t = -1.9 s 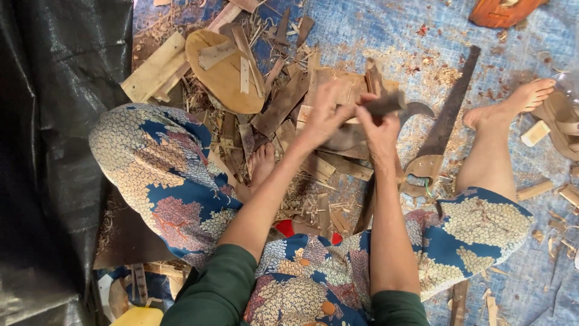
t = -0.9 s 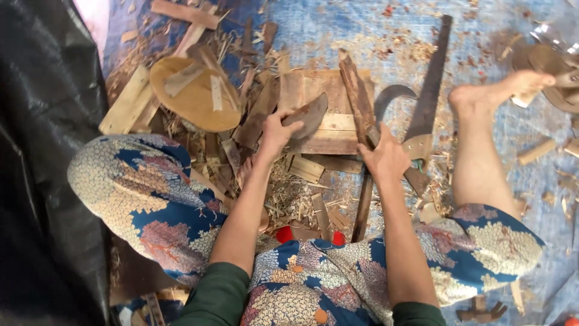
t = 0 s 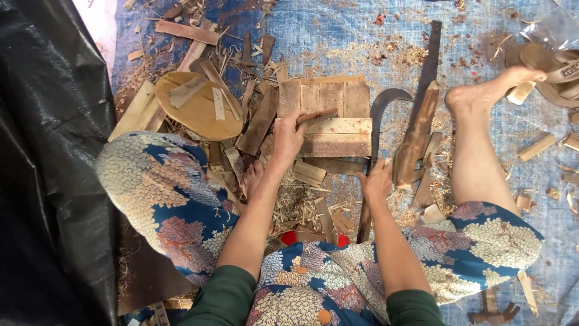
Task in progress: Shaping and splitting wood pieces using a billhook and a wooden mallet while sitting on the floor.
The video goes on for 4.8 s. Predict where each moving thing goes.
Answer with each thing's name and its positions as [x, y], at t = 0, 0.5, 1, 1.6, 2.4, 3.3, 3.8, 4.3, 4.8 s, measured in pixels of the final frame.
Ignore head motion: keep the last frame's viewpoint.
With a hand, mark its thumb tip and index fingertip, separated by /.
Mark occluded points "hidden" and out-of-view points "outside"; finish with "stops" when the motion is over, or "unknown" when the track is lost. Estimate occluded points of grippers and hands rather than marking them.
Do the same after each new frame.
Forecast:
long-handled billhook: [374, 156] [390, 152] [364, 139] [345, 136] [348, 150] [342, 141] [351, 140] [362, 133] [360, 124]
half-round wooden board: [313, 117] [318, 108] [331, 99] [328, 98] [329, 99] [327, 108] [324, 102] [330, 103] [328, 100]
left hand: [308, 125]/[309, 116] [314, 105]/[314, 99] [323, 99]/[325, 93] [322, 108]/[320, 98] [325, 107]/[324, 101] [322, 112]/[321, 101] [320, 114]/[320, 106] stops
right hand: [359, 173]/[378, 161] [378, 155]/[389, 144] [356, 151]/[358, 128] [349, 152]/[347, 131] [356, 148]/[355, 126] [350, 151]/[347, 131] [353, 149]/[356, 126] [361, 146]/[369, 121] [359, 138]/[362, 113]

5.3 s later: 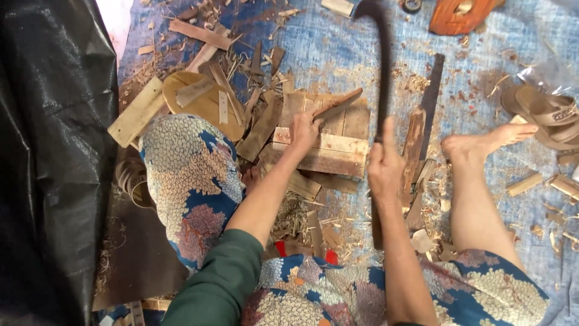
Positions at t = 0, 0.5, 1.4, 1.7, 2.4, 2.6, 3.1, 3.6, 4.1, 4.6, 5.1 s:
long-handled billhook: [381, 125] [356, 137] [347, 147] [367, 130] [351, 146] [370, 132] [353, 136] [349, 142] [343, 143] [342, 136] [349, 132]
right hand: [371, 142]/[378, 118] [351, 143]/[346, 149] [349, 156]/[349, 134] [362, 144]/[369, 120] [350, 154]/[351, 133] [360, 146]/[369, 121] [350, 151]/[352, 130] [347, 154]/[347, 133] [347, 158]/[344, 137] [345, 154]/[344, 131] [352, 155]/[349, 131]

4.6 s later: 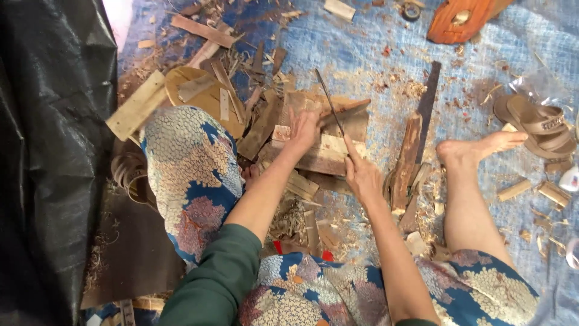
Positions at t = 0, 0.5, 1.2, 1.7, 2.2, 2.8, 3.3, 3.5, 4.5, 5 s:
long-handled billhook: [346, 140] [353, 136] [357, 151] [364, 136] [361, 140] [356, 150] stops
left hand: [323, 126]/[326, 120] [324, 129]/[328, 120] [323, 127]/[328, 119] [320, 122]/[326, 121] [321, 125]/[327, 120] [329, 120]/[328, 111] [330, 124]/[336, 110] [332, 125]/[337, 116] [332, 125]/[332, 125] [329, 121]/[329, 123]
right hand: [347, 157]/[347, 135] [355, 158]/[354, 135] [354, 156]/[357, 136] [358, 156]/[363, 131] [355, 161]/[359, 135] [354, 165]/[357, 142] [354, 168]/[355, 146] [358, 163]/[360, 142] [354, 166]/[353, 145] [357, 166]/[358, 144]

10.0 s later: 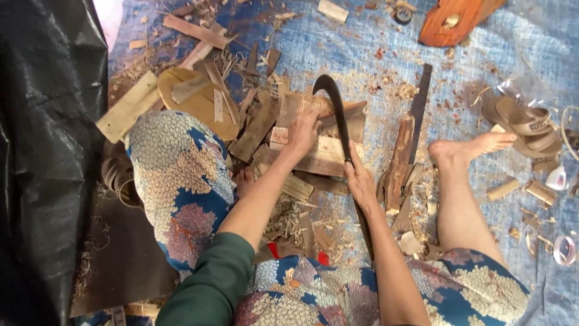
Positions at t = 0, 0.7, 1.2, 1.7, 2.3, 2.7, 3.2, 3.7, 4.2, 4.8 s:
long-handled billhook: [346, 149] [345, 152] [376, 145] [384, 151] [394, 155] [398, 153] [354, 149] [356, 150] [359, 134] [355, 151]
half-round wooden board: [335, 114] [342, 107] [335, 104] [357, 127] [361, 140] [340, 118] [338, 116] [342, 115] [338, 116] [336, 117]
left hand: [320, 121]/[321, 117] [321, 124]/[322, 117] [324, 121]/[322, 99] [356, 145]/[346, 129] [336, 128]/[358, 105] [324, 125]/[330, 120] [326, 127]/[327, 116] [326, 122]/[323, 120] [320, 126]/[317, 124] [326, 111]/[321, 101]
right hand: [347, 162]/[348, 141] [349, 155]/[350, 137] [372, 156]/[383, 136] [368, 156]/[372, 153] [377, 160]/[382, 154] [393, 155]/[394, 149] [354, 163]/[353, 147] [356, 159]/[354, 139] [358, 152]/[357, 131] [356, 161]/[358, 141]

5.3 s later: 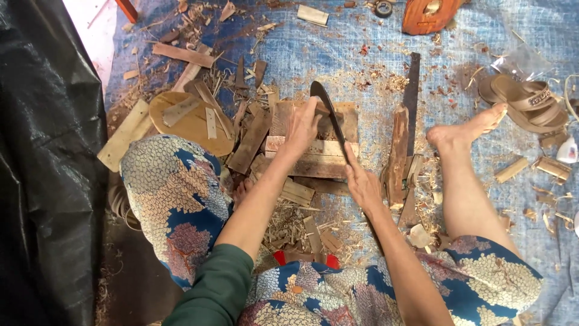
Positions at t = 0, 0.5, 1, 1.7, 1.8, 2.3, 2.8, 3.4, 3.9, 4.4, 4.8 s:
long-handled billhook: [345, 152] [344, 144] [347, 152] [340, 153] [342, 153] [340, 150] [341, 147] [338, 151] [335, 149] [342, 143] [346, 137]
left hand: [322, 112]/[320, 104] [318, 115]/[315, 112] [314, 114]/[312, 111] [313, 121]/[311, 115] [315, 122]/[310, 111] [315, 121]/[311, 114] [313, 126]/[315, 115] [310, 111]/[308, 133] [306, 136]/[307, 127] [315, 126]/[319, 121] [314, 130]/[319, 121]
right hand: [349, 163]/[347, 143] [350, 156]/[351, 133] [346, 156]/[346, 131] [341, 162]/[338, 141] [343, 160]/[341, 137] [341, 163]/[337, 140] [345, 160]/[340, 142] [340, 161]/[335, 139] [337, 161]/[331, 141] [343, 156]/[342, 137] [347, 158]/[344, 137]

